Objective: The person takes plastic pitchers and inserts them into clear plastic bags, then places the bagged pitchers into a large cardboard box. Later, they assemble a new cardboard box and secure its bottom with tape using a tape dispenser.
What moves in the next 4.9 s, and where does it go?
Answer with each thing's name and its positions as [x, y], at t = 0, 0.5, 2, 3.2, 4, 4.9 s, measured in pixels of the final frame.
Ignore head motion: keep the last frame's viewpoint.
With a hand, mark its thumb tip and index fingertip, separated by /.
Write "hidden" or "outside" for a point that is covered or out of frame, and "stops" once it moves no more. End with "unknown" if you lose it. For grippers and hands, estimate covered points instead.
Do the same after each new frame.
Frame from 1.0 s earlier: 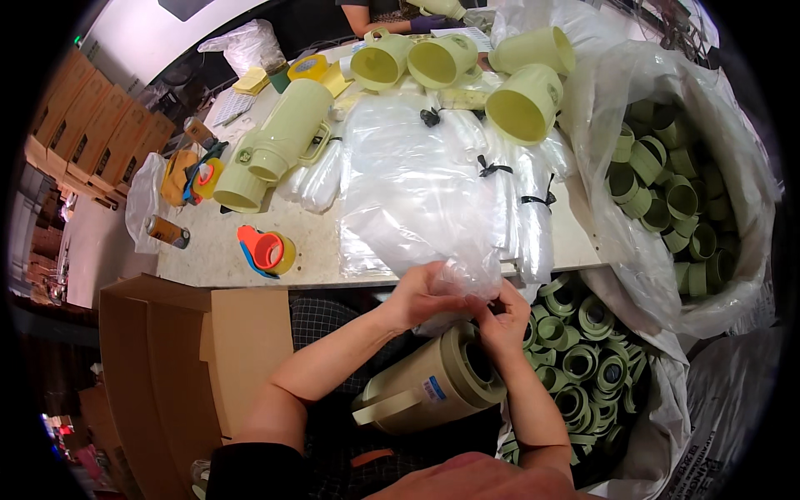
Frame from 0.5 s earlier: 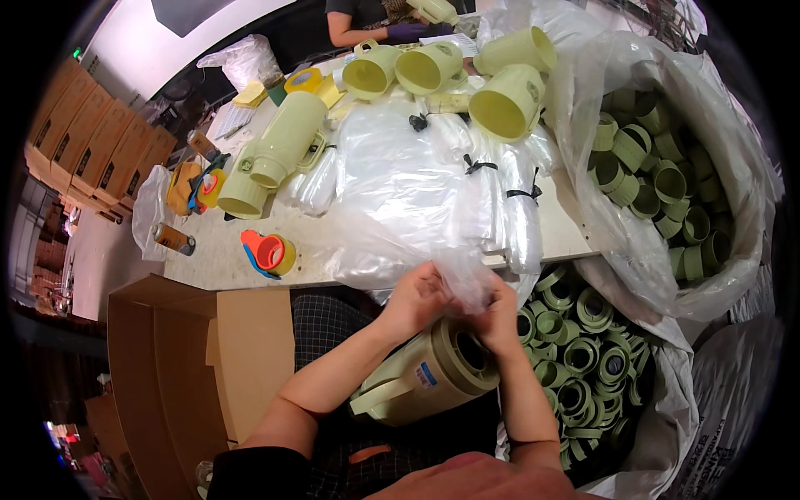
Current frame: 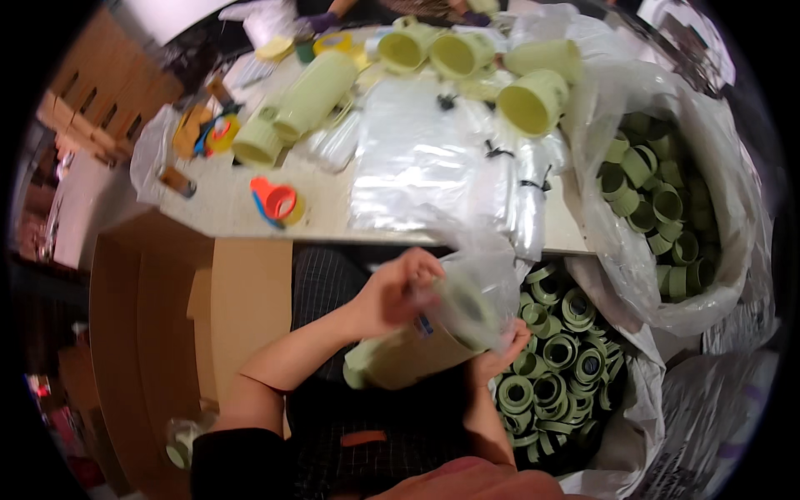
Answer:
pale green pitcher with blue sticker: [419, 340] [330, 286] hidden hidden hidden hidden
clear plastic bag: [472, 281] [326, 270] hidden hidden hidden hidden
pale green pitcher with blue sticker: [534, 101] [534, 101] [543, 105] [392, 278] [361, 294] [430, 328]
green cup-shaped pitcher cap: hidden hidden hidden [581, 222] [462, 313] hidden
left hand: [432, 302]/[434, 269] [317, 362]/[286, 336] [253, 285]/[257, 265] [322, 272]/[333, 264] [314, 287]/[309, 270] [382, 331]/[386, 311]
right hand: [501, 326]/[502, 321] [360, 384]/[355, 339] [528, 99]/[525, 104] [586, 224]/[590, 211] [490, 317]/[482, 280] [489, 335]/[495, 324]

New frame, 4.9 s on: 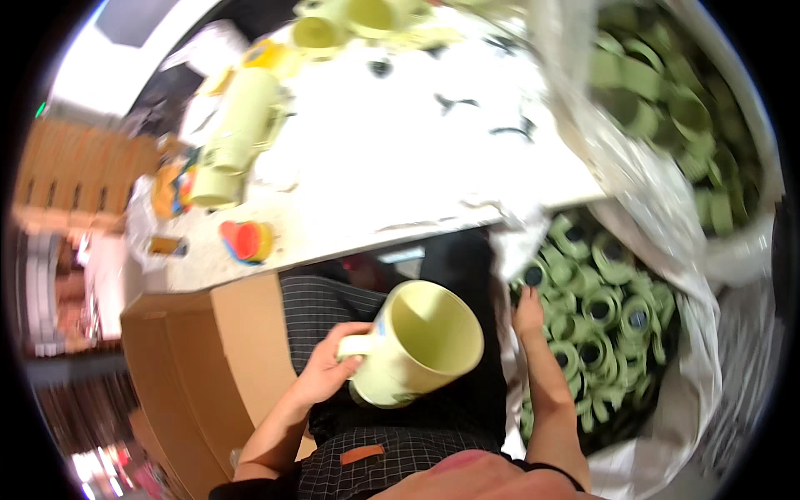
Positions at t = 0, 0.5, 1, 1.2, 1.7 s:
pale green pitcher with blue sticker: [416, 344] [417, 343] [389, 353] [406, 361] [385, 379]
green pitcher base ring: hidden [559, 292] [493, 313] [514, 303] [420, 358]
left hand: [370, 353]/[375, 327] [365, 353]/[371, 330] [344, 361]/[348, 341] [358, 370]/[361, 344] [357, 372]/[369, 347]
right hand: [523, 302]/[527, 289] [571, 295]/[583, 281] [474, 336]/[492, 306] [507, 310]/[518, 285] [421, 410]/[420, 351]

